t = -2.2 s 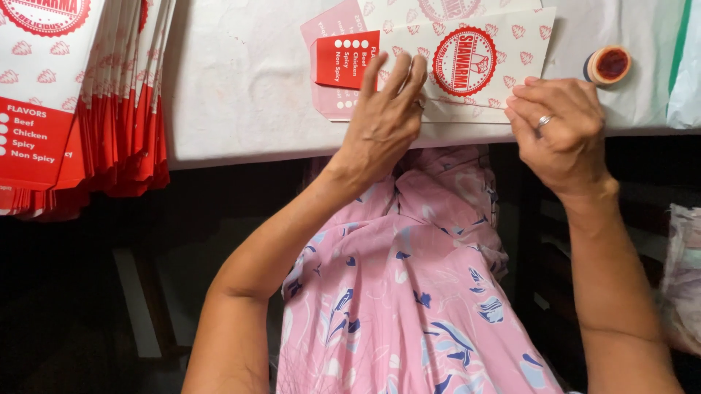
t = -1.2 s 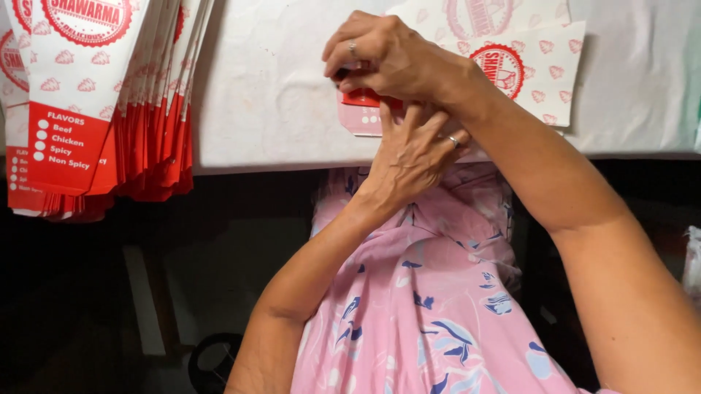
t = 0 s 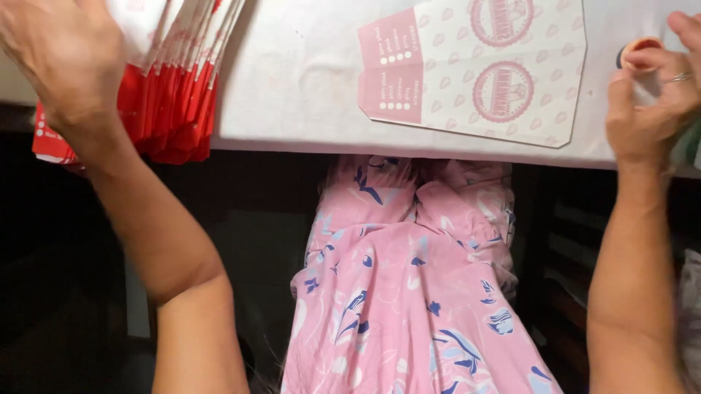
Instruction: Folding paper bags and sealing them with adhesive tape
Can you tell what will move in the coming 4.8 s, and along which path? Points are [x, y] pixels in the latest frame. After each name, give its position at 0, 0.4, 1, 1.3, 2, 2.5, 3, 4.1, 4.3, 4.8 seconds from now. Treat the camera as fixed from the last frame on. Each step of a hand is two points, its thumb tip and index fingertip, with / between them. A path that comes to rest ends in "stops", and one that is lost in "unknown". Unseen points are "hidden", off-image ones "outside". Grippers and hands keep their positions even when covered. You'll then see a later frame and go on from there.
red and white shawarma paper bag: [129, 27] [115, 37] stops
left hand: [120, 14]/[35, 7] [182, 56]/[102, 15] [400, 123]/[400, 95] [404, 128]/[403, 108] [407, 118]/[404, 107] [408, 106]/[400, 106] [406, 105]/[398, 105] [380, 102]/[369, 106] stops
right hand: [623, 73]/[620, 63] [486, 137]/[499, 121] [489, 124]/[498, 121] [494, 117]/[497, 119] [484, 124]/[497, 123] [488, 113]/[499, 121] [423, 118]/[437, 113] [424, 113]/[435, 115] [429, 111]/[437, 111] [428, 114]/[441, 112]

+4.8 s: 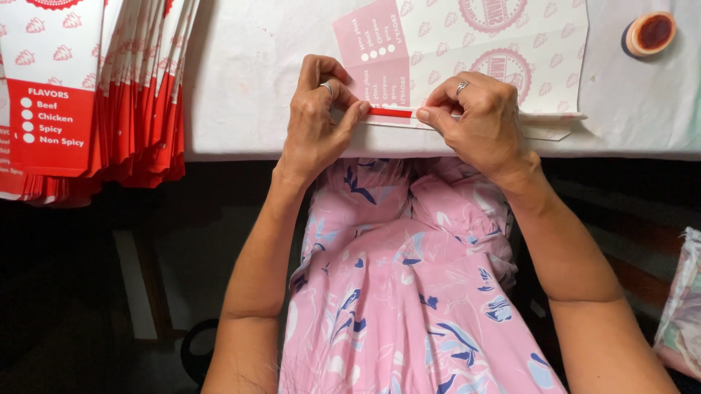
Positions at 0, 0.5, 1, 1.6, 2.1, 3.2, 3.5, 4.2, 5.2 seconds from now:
small round orange and black tape roll: [650, 35] [650, 35] [650, 35] [650, 35] [650, 35] [650, 36] [532, 113] [504, 128] [416, 115]
left hand: [363, 102]/[354, 109] [363, 102]/[387, 103] [409, 154]/[419, 111] [414, 179]/[440, 110] [414, 178]/[445, 112] [413, 169]/[446, 113] [416, 170]/[446, 111] [417, 165]/[446, 111] [426, 144]/[413, 102]
right hand: [419, 110]/[433, 109] [418, 112]/[435, 109] [461, 109]/[478, 110] [483, 115]/[499, 116] [482, 116]/[509, 115] [615, 58]/[643, 49] [493, 101]/[516, 98] [475, 128]/[489, 122] [396, 129]/[421, 82]

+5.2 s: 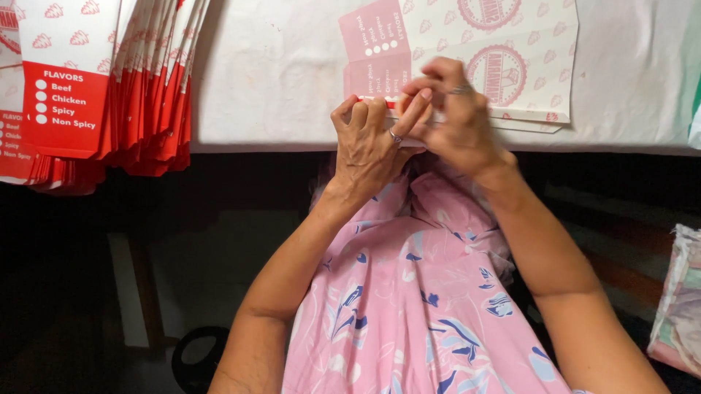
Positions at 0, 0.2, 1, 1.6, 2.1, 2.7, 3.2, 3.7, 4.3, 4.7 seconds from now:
red and white shawarma paper bag: [464, 48] [465, 50] [469, 48] [470, 51] [468, 46] [463, 41] [456, 56] [474, 68] stops
small round orange and black tape roll: [422, 107] [398, 104] [336, 95] [311, 89] stops
left hand: [429, 139]/[417, 98] [434, 145]/[416, 98] [351, 97]/[355, 82] [324, 95]/[330, 68] [424, 141]/[421, 117] [442, 137]/[424, 94] [442, 135]/[423, 92] [405, 117]/[412, 98] [392, 84]/[397, 85] [395, 81]/[397, 87]
right hand: [401, 124]/[426, 77] [404, 110]/[417, 70] [453, 123]/[459, 110] [456, 110]/[462, 111] [453, 96]/[467, 107] unknown

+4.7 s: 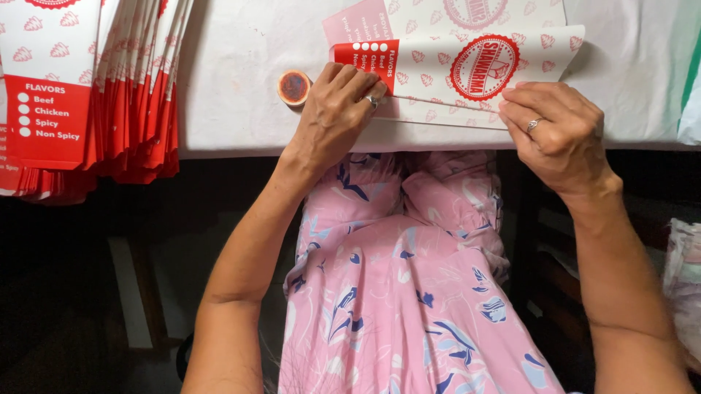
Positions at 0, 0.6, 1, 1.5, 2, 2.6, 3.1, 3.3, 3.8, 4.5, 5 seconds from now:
red and white shawarma paper bag: [460, 68] [461, 69] [461, 70] [459, 66] [456, 69] [466, 58] [457, 62] [457, 60] [456, 65] [461, 66] [390, 10]
small round orange and black tape roll: [294, 88] [294, 88] [294, 88] [294, 88] [291, 90] [389, 44] [545, 37] [526, 34] [493, 27] [598, 105] [636, 86]
left hand: [377, 81]/[379, 87] [380, 88]/[382, 94] [395, 98]/[412, 96] [421, 128]/[427, 93] [449, 147]/[429, 108] [452, 150]/[447, 104] [453, 153]/[455, 92] [452, 154]/[455, 93] [452, 153]/[457, 93] [397, 112]/[455, 91] [305, 52]/[309, 18]
right hand: [501, 100]/[500, 107] [508, 103]/[507, 105] [511, 102]/[489, 104] [519, 111]/[484, 105] [295, 95]/[292, 85] [369, 52]/[363, 40] [524, 36]/[525, 25] [496, 41]/[499, 26] [474, 33]/[470, 22] [588, 99]/[594, 93] [628, 94]/[630, 80]

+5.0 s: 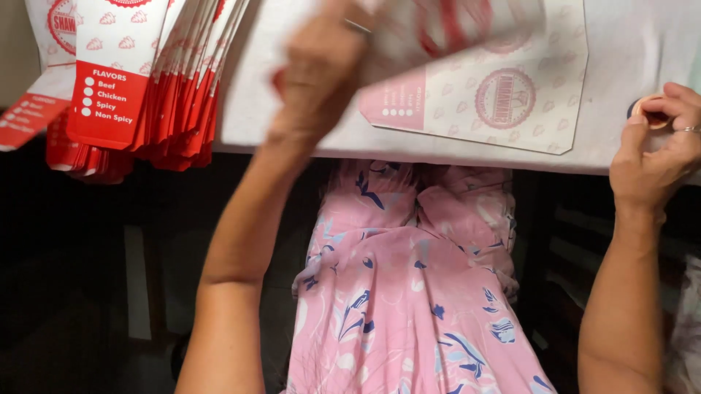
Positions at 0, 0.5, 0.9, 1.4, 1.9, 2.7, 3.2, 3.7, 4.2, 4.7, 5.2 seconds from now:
red and white shawarma paper bag: [422, 27] [108, 57] [105, 59] [109, 69] stops
left hand: [338, 61]/[346, 30] [170, 86]/[91, 66] [196, 72]/[72, 56] [408, 123]/[405, 113] [413, 117]/[408, 114] [378, 114]/[370, 111] [377, 104]/[368, 111] [375, 103]/[367, 111] [377, 100]/[386, 98] [395, 139]/[412, 115] [425, 180]/[441, 116]
right hand: [643, 121]/[646, 107] [541, 129]/[550, 125] [502, 134]/[510, 132] [509, 124]/[513, 128] [499, 131]/[503, 129] [423, 119]/[430, 122] [425, 118]/[435, 115] [426, 117]/[438, 116] [427, 119]/[437, 116] [460, 118]/[472, 122] [462, 124]/[479, 120]

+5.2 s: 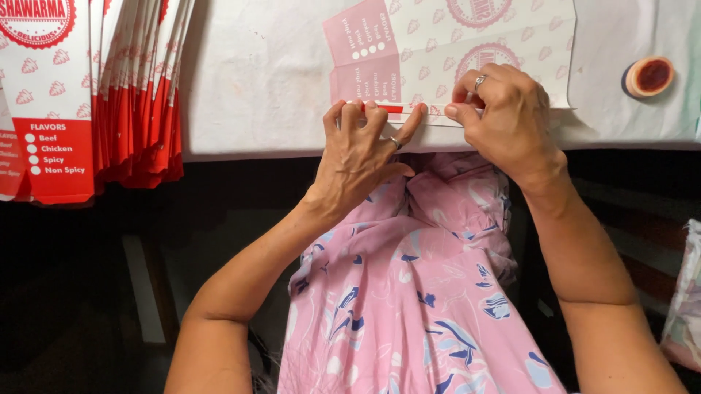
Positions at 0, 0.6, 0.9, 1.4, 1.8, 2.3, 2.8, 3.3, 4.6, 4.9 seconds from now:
small round orange and black tape roll: [648, 78] [648, 78] [648, 78] [648, 78] [650, 75] [481, 114] [481, 119] [495, 121] [416, 108] [325, 94]
left hand: [413, 172]/[423, 105] [417, 177]/[466, 108] [420, 176]/[465, 107] [416, 175]/[449, 108] [412, 165]/[447, 110] [406, 151]/[446, 110] [414, 146]/[445, 109] [412, 154]/[415, 100] [427, 127]/[429, 107] [336, 97]/[327, 81]
right hand: [448, 109]/[465, 104] [492, 105]/[503, 104] [504, 110]/[522, 109] [522, 104]/[542, 108] [592, 90]/[615, 82] [462, 116]/[472, 110] [464, 119]/[471, 114] [472, 127]/[484, 106] [443, 124]/[451, 114] [450, 117]/[451, 115]

